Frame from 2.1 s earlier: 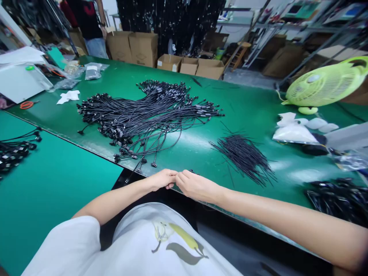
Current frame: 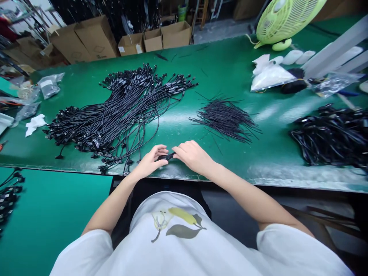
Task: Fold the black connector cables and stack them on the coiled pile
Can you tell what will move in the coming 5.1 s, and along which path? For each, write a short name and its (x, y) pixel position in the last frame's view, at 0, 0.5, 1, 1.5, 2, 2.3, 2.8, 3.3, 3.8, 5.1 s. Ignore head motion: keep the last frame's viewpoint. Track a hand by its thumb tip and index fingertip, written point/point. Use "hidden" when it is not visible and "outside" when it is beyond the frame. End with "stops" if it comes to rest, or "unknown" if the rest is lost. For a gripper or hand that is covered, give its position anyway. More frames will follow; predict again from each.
black connector cable: (167, 157) (169, 147) (174, 148) (171, 149) (201, 138) outside hidden hidden hidden hidden
black connector cable: hidden hidden hidden hidden hidden hidden hidden hidden (133, 110) (97, 78)
left hand: (169, 161)/(167, 149) (166, 145)/(170, 144) (176, 152)/(173, 150) (171, 139)/(171, 135) (165, 146)/(165, 138) (138, 154)/(136, 145) (131, 148)/(131, 145) (123, 124)/(124, 124) (129, 131)/(133, 132) (59, 125)/(63, 127)
right hand: (173, 155)/(173, 150) (179, 153)/(174, 145) (180, 153)/(174, 144) (174, 153)/(170, 144) (202, 143)/(205, 142) outside (286, 116)/(272, 104) (169, 127)/(166, 126) (143, 100)/(139, 98) (135, 48)/(139, 55)

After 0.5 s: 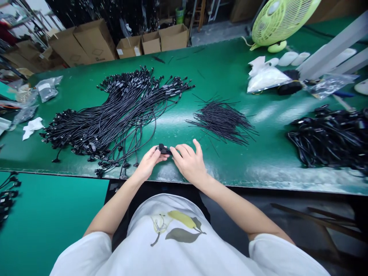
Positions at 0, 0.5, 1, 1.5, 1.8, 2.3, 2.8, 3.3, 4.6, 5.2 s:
black connector cable: (165, 150) (170, 152) (167, 152) (198, 141) outside hidden hidden hidden hidden hidden
black connector cable: hidden hidden hidden hidden hidden hidden hidden (130, 113) (92, 83) (128, 144)
left hand: (161, 149)/(166, 148) (172, 156)/(169, 154) (166, 142)/(167, 139) (160, 150)/(161, 141) (135, 158)/(133, 148) (127, 151)/(128, 148) (120, 127)/(121, 128) (126, 134)/(130, 135) (54, 130)/(58, 132) (109, 137)/(115, 141)
right hand: (175, 156)/(171, 149) (176, 156)/(170, 147) (170, 157)/(166, 147) (199, 146)/(202, 145) outside (280, 119)/(266, 107) (165, 130)/(162, 129) (140, 103)/(136, 102) (129, 54)/(134, 60) (153, 142)/(154, 144)

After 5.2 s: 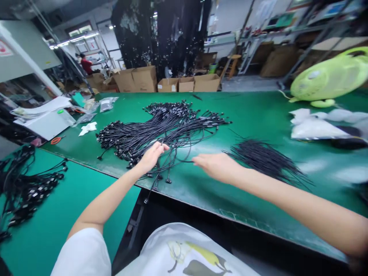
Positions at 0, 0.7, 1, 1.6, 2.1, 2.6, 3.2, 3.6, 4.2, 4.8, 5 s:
black connector cable: (175, 157) (183, 148) (182, 169) (191, 172) (188, 168) (191, 171) (191, 183) (201, 191) (208, 191) (200, 214) (206, 210)
left hand: (164, 147)/(166, 152) (154, 149)/(160, 145) (164, 149)/(170, 149) (187, 174)/(188, 181) (173, 162)/(176, 175) (179, 168)/(181, 184) (201, 201)/(202, 199) (202, 196)/(203, 203) (207, 198)/(204, 207) (214, 208)/(205, 217) (218, 202)/(209, 211)
right hand: (199, 162)/(198, 163) (215, 168)/(212, 168) (196, 191)/(202, 193) (190, 172)/(193, 176) (199, 161)/(194, 169) (204, 160)/(199, 171) (189, 174)/(185, 181) (204, 168)/(198, 186) (213, 185)/(205, 186) (212, 207)/(212, 207) (216, 204)/(217, 204)

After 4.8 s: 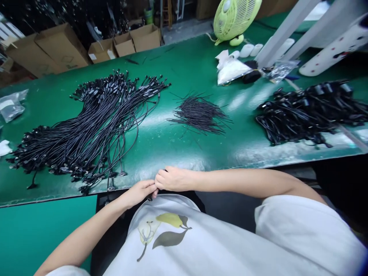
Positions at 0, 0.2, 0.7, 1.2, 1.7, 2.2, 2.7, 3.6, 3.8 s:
black connector cable: (151, 195) (155, 189) (155, 161) (150, 161) (157, 156) (147, 191) (139, 158) (138, 170) (140, 175)
black twist tie: hidden hidden hidden (211, 104) (154, 164) hidden hidden hidden hidden
left hand: (160, 185)/(157, 194) (163, 177)/(160, 187) (154, 165)/(154, 173) (151, 163)/(153, 169) (153, 164)/(158, 160) (154, 180)/(153, 186) (133, 161)/(141, 161) (134, 170)/(142, 163) (134, 170)/(143, 161)
right hand: (160, 184)/(162, 182) (163, 179)/(166, 177) (182, 133)/(181, 133) (210, 106)/(209, 108) (158, 169)/(158, 170) (153, 181)/(159, 182) (141, 165)/(144, 168) (147, 163)/(149, 165) (146, 168)/(146, 169)

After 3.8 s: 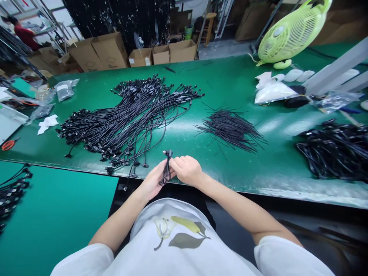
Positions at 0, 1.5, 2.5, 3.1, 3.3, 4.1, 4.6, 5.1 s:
black connector cable: (166, 168) (185, 154) outside hidden hidden hidden hidden hidden
black connector cable: hidden hidden hidden hidden (142, 126) (143, 126) (152, 150) (158, 155)
left hand: (164, 161)/(171, 156) (191, 153)/(191, 141) unknown
right hand: (173, 163)/(172, 164) (184, 158)/(182, 151) outside unknown

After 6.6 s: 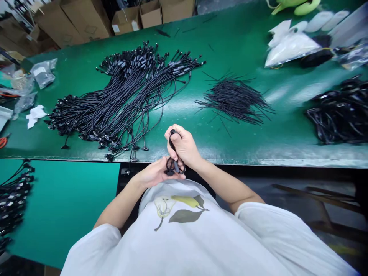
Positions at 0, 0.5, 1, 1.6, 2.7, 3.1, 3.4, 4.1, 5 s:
black connector cable: (174, 153) (178, 157) (156, 144) (162, 131) (143, 126) (161, 142) (162, 147) (151, 155) (163, 155)
left hand: (169, 157)/(179, 166) (175, 155)/(184, 166) (152, 133)/(156, 138) (155, 140)/(153, 132) (118, 143)/(125, 144) (145, 153)/(154, 157) (144, 151)/(155, 154) (148, 148)/(155, 151) (158, 150)/(163, 160)
right hand: (169, 134)/(170, 139) (169, 130)/(170, 136) (160, 158)/(159, 148) (179, 141)/(177, 138) (177, 148)/(179, 150) (177, 142)/(179, 145) (179, 138)/(177, 141) (170, 169)/(175, 173) (164, 141)/(160, 140)

